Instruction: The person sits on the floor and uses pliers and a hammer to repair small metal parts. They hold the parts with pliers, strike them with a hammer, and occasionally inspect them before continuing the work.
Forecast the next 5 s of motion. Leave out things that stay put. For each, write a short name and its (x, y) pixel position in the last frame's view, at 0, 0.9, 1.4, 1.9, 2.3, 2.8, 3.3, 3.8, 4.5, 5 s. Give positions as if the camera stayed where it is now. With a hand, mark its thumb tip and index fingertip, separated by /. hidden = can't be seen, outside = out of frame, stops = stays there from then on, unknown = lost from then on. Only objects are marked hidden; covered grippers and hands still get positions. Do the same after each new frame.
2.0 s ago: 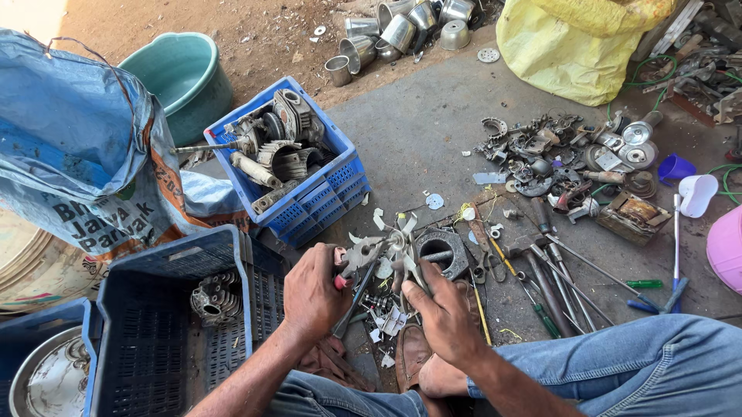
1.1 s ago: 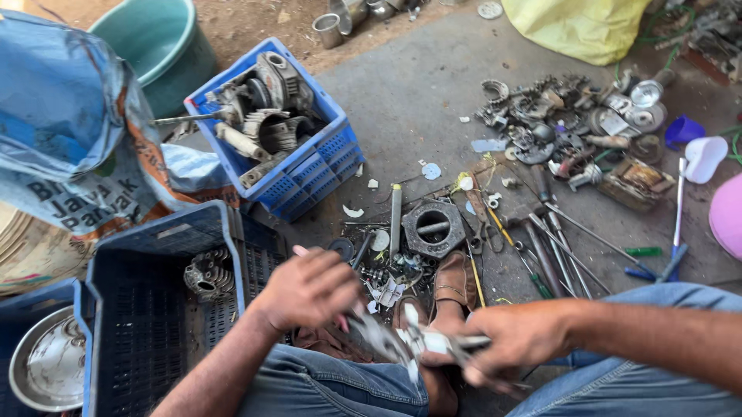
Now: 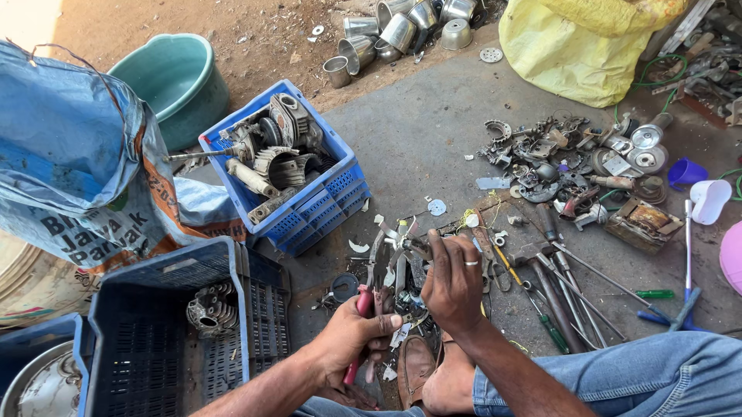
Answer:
red-handled pliers: (368, 295) (367, 284) (371, 288) (366, 273) (358, 266) (343, 284) (367, 324) (354, 278) (359, 286) (363, 296)
silver needle-nose pliers: (422, 248) (412, 243) (419, 243) (408, 239) (410, 249) (411, 302) (457, 357) (456, 296) (453, 271) (439, 251)
small white plastic part with metal pin: (397, 237) (395, 234) (399, 234) (392, 230) (393, 232) (396, 275) (421, 330) (395, 249) (399, 241) (404, 248)
left hand: (401, 320)/(384, 322) (399, 306)/(383, 316) (403, 310)/(388, 319) (394, 295)/(390, 287) (372, 282)/(356, 277) (334, 281)/(326, 269) (359, 308)/(351, 292) (368, 302)/(360, 290) (385, 316)/(375, 311) (386, 329)/(374, 320)
right hand: (433, 257)/(435, 227) (428, 257)/(424, 223) (420, 246)/(430, 231) (401, 248)/(411, 244) (396, 270)/(401, 263) (397, 340)/(409, 332) (465, 369)/(446, 374) (458, 317)/(448, 299) (448, 290)/(442, 283) (459, 251)/(457, 214)

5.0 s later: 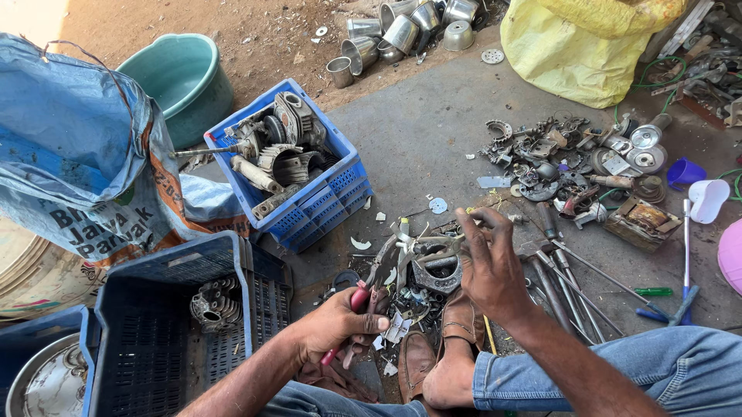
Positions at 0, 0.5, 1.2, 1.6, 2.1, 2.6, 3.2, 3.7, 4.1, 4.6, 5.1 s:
red-handled pliers: (365, 291) (369, 292) (371, 292) (373, 279) (347, 276) (338, 269) (372, 283) (368, 279) (370, 280) (365, 285) (367, 286)
silver needle-nose pliers: (441, 247) (438, 251) (439, 253) (436, 246) (430, 307) (490, 283) (511, 312) stops
small white plastic part with metal pin: (406, 243) (411, 244) (412, 244) (410, 235) (401, 273) (376, 247) (421, 258) (413, 256) (418, 256) stops
left hand: (388, 323)/(376, 315) (392, 326)/(384, 314) (392, 329)/(384, 314) (398, 306)/(386, 298) (346, 277)/(335, 266) (343, 284)/(337, 275) (386, 314)/(377, 299) (373, 296)/(366, 281) (382, 302)/(367, 292) (370, 294)/(362, 285) (379, 305)/(369, 294)
right hand: (460, 247)/(458, 210) (463, 245)/(464, 211) (462, 244)/(464, 225) (435, 244)/(448, 242) (423, 338)/(430, 342) (491, 300)/(506, 294) (427, 273)/(437, 260) (433, 254)/(431, 278) (429, 266)/(438, 263) (444, 265)/(436, 295) (434, 274)/(438, 271)

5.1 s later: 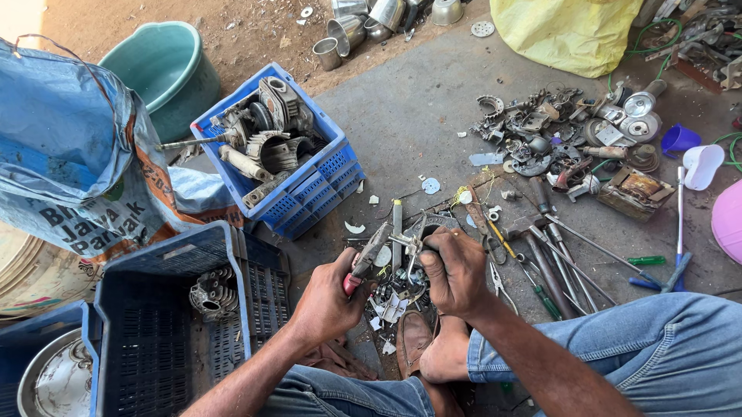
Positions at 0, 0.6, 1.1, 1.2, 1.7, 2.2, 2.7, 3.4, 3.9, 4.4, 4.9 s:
red-handled pliers: (359, 269) (361, 266) (357, 265) (358, 265) (359, 263) (356, 261) (354, 259) (342, 251) (332, 246) (337, 252) (341, 252)
small white plastic part with metal pin: (410, 242) (410, 240) (405, 236) (405, 235) (405, 234) (401, 231) (400, 229) (368, 206) (345, 192) (350, 192) (361, 193)
cross-shaped metal contact: hidden hidden hidden hidden hidden hidden hidden (395, 248) (385, 269) (367, 278) (371, 277)
left hand: (372, 287)/(362, 276) (372, 282)/(359, 269) (368, 276)/(353, 265) (367, 277)/(354, 266) (369, 279)/(354, 266) (368, 279)/(355, 262) (366, 279)/(352, 264) (374, 273)/(365, 256) (367, 262)/(363, 265) (357, 254)/(361, 261) (372, 276)/(367, 267)
right hand: (424, 253)/(429, 250) (424, 251)/(428, 247) (429, 245)/(419, 252) (428, 235)/(419, 253) (435, 223)/(414, 248) (429, 232)/(410, 244) (425, 230)/(409, 240) (408, 248)/(398, 245) (391, 264)/(383, 264) (373, 289)/(378, 274) (380, 293)/(380, 277)

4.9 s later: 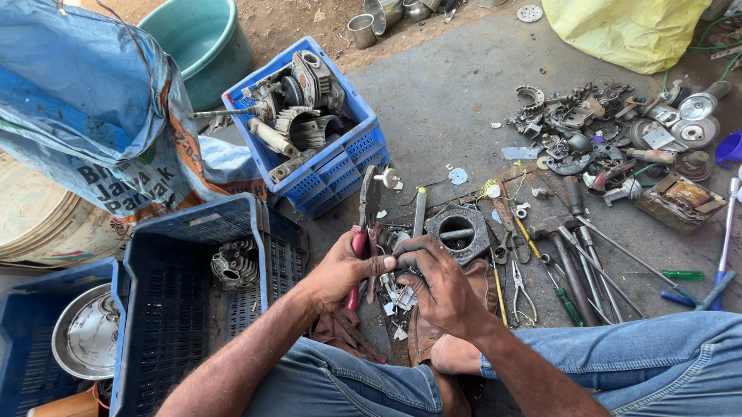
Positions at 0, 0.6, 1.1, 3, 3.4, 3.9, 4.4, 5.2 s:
small white plastic part with metal pin: (388, 177) (394, 183) (398, 181) hidden hidden hidden hidden (400, 190)
right hand: (399, 280)/(401, 264) (393, 281)/(400, 268) (403, 273)/(399, 270) outside outside outside outside (494, 245)/(489, 231)

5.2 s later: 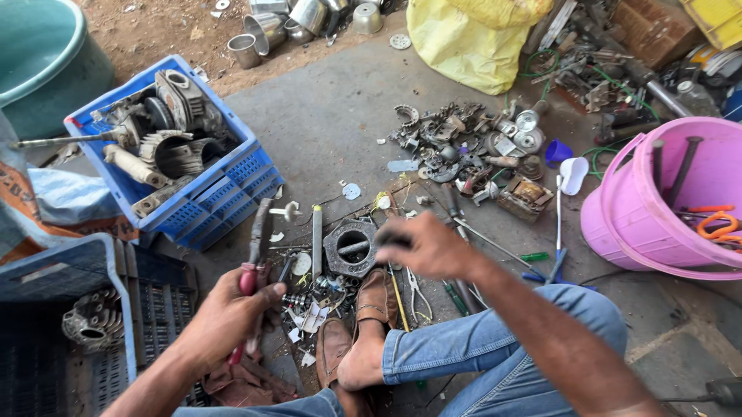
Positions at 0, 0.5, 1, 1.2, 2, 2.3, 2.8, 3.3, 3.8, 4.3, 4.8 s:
red-handled pliers: (252, 275) (277, 278) (317, 288) (319, 292) (315, 290) (301, 279) (260, 253) (159, 247) (106, 271) (155, 267) (290, 283)
small white plastic part with metal pin: (286, 211) (315, 227) (354, 244) (360, 246) (369, 238) (362, 242) hidden hidden hidden hidden hidden
left hand: (286, 286)/(277, 298) (302, 297)/(290, 301) (337, 308)/(330, 312) (339, 312)/(336, 316) (324, 322)/(322, 312) (312, 307)/(315, 293) (275, 285)/(275, 258) (178, 251)/(201, 237) (107, 273)/(143, 243) (167, 268)/(187, 246) (308, 296)/(310, 297)
right hand: (380, 255)/(377, 241) (342, 279)/(339, 267) (357, 267)/(367, 228) (364, 263)/(369, 233) (370, 252)/(369, 231) (362, 258)/(364, 232) (388, 248)/(392, 225) (405, 241)/(412, 227) (265, 306)/(268, 295) (271, 288)/(267, 286) (360, 229)/(355, 228)

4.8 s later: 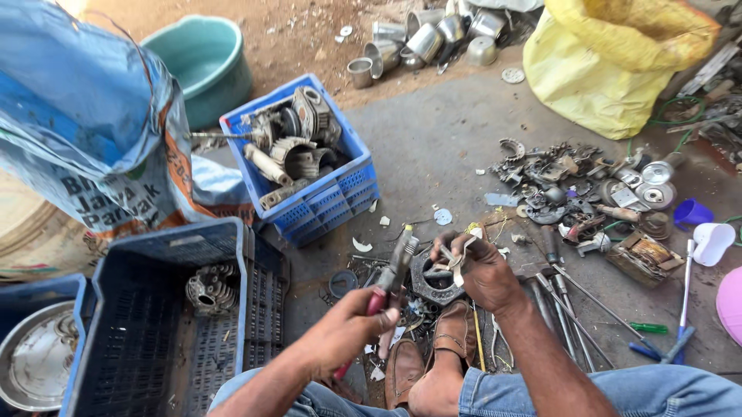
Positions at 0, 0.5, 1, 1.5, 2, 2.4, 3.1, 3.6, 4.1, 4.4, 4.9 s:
red-handled pliers: (381, 295) (390, 298) (389, 296) (388, 293) (382, 295) (362, 281) (351, 292) (359, 288) (358, 290) (370, 296) (369, 299)
silver needle-nose pliers: (497, 339) (497, 339) (497, 339) (497, 339) (497, 339) (497, 339) (493, 341) (495, 325) (494, 257) (451, 281) (437, 319)
small plastic piece with metal prongs: (454, 262) (438, 264) (432, 266) (432, 262) (422, 257) (391, 231) (384, 244) (388, 241) (388, 245) (398, 249) (399, 249)
left hand: (398, 312)/(397, 314) (405, 318)/(407, 300) (403, 317)/(392, 281) (402, 315)/(391, 279) (409, 327)/(395, 305) (395, 317)/(387, 299) (383, 320)/(369, 323) (388, 319)/(375, 311) (388, 322)/(375, 313) (396, 324)/(388, 322) (398, 320)/(387, 328)
right hand: (457, 258)/(452, 256) (451, 260)/(443, 256) (445, 263)/(437, 256) (444, 262)/(437, 255) (435, 259)/(429, 248) (475, 253)/(479, 243) (497, 337)/(498, 327) (500, 337)/(502, 329) (490, 267)/(488, 270) (451, 288)/(436, 274) (436, 311)/(423, 300)

